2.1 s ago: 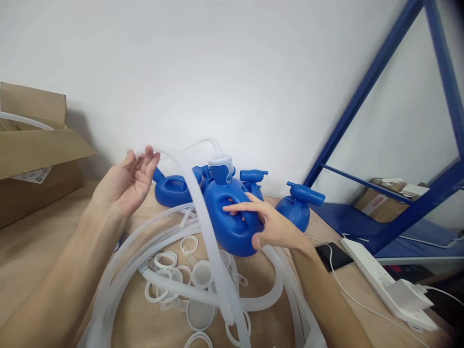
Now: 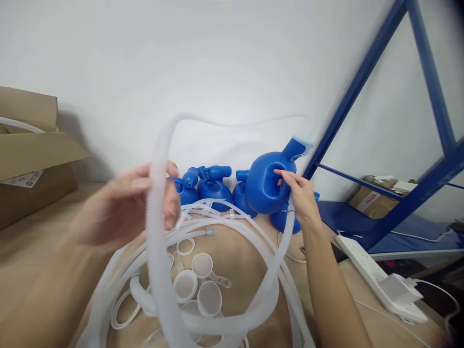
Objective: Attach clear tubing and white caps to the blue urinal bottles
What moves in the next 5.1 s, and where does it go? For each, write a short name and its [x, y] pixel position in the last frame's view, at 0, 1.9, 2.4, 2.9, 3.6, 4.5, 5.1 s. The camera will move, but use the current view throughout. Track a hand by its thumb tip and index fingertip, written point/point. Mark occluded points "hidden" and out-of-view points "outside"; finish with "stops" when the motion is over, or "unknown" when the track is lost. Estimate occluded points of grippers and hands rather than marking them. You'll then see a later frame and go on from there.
blue urinal bottle: [271, 182] [235, 245] stops
blue funnel cup with white rim: [99, 235] [99, 235] [94, 238] [140, 237] [206, 236] [210, 226] [212, 223]
clear corrugated tube: [160, 164] [127, 199] [219, 102] [278, 112] [266, 108] [343, 80] [340, 122]
left hand: [159, 170]/[175, 175] [120, 163]/[122, 164] [124, 205]/[112, 211] unknown
right hand: [281, 171]/[274, 172] [179, 262]/[175, 260] [274, 171]/[268, 163] [298, 172]/[298, 171] [255, 182]/[255, 192] [267, 183]/[270, 211] [253, 191]/[258, 218]

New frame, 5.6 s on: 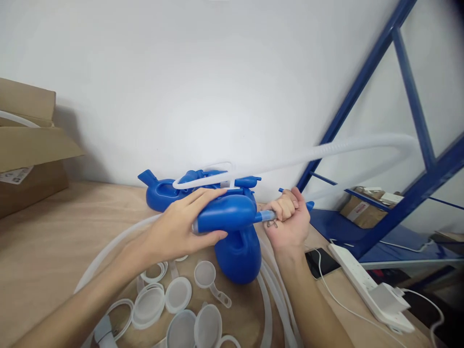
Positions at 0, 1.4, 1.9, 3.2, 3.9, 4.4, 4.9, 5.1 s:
blue funnel cup with white rim: [225, 214] [198, 201] [198, 202] [189, 190] [206, 204] [220, 208] [238, 228] [233, 212]
clear corrugated tube: [355, 143] [290, 102] [296, 103] [260, 135] [274, 184] [272, 196] [301, 236] [300, 242]
white cap with strap: [204, 275] [204, 275] [204, 275] [205, 279] [232, 228] [208, 223] [202, 232] [190, 218]
left hand: [223, 230]/[227, 191] [210, 211]/[198, 186] [211, 210]/[198, 186] [190, 190]/[175, 169] [212, 218]/[210, 180] [212, 228]/[217, 211] [222, 248]/[209, 210] [219, 232]/[212, 196]
right hand: [291, 186]/[295, 210] [247, 194]/[236, 220] [232, 205]/[232, 221] [204, 299]/[201, 285] [252, 235]/[240, 241] [232, 225]/[231, 212] [242, 269]/[225, 204] [234, 248]/[231, 192]

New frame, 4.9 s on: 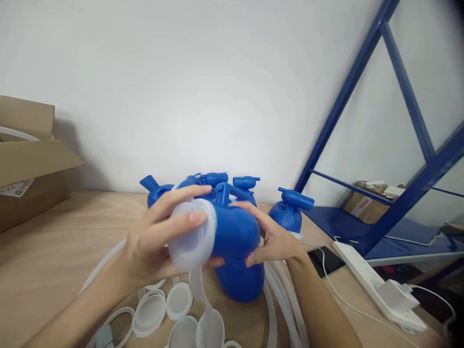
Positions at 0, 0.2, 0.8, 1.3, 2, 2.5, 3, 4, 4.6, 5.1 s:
blue funnel cup with white rim: [228, 230] [223, 214] [211, 215] [217, 220] [215, 223] [211, 222] [209, 223] [209, 226] [217, 226] [221, 220]
clear corrugated tube: [294, 235] [293, 241] [295, 247] [289, 235] [285, 243] [283, 258] [276, 249] [284, 245] [307, 257] [296, 256]
white cap with strap: [191, 235] [181, 222] [175, 213] [186, 215] [187, 204] [183, 201] [171, 209] [171, 224] [182, 208] [190, 196]
left hand: [216, 251]/[200, 213] [213, 234]/[204, 199] [216, 217]/[203, 184] [214, 230]/[204, 177] [195, 203]/[209, 191] [177, 205]/[197, 193] [197, 199]/[210, 196] [206, 202]/[204, 201] [207, 211]/[204, 210] [206, 207]/[213, 196]
right hand: [237, 271]/[220, 206] [229, 250]/[226, 193] [219, 232]/[215, 207] [214, 247]/[215, 202] [210, 246]/[212, 205] [202, 247]/[213, 202] [199, 249]/[207, 205] [208, 246]/[211, 202] [216, 235]/[218, 203] [216, 228]/[224, 199]

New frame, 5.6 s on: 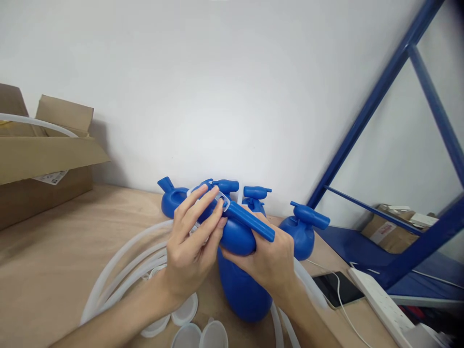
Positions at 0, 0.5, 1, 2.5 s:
clear corrugated tube: [308, 282] [302, 218] [239, 208] [231, 210]
white cap with strap: [203, 194] [208, 220] [219, 222] [208, 235]
left hand: [220, 219]/[235, 205] [218, 237]/[233, 203] [205, 233]/[239, 234] [215, 251]/[221, 219]
right hand: [224, 235]/[234, 206] [243, 225]/[241, 195] [251, 220]/[249, 215] [260, 256]/[245, 217]

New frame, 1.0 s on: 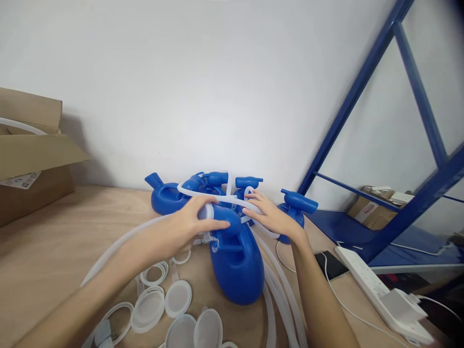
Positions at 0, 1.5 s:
white cap with strap: [207, 215] [198, 229]
left hand: [193, 227]/[228, 225] [206, 243]/[212, 212]
right hand: [241, 210]/[240, 205] [252, 244]/[236, 208]

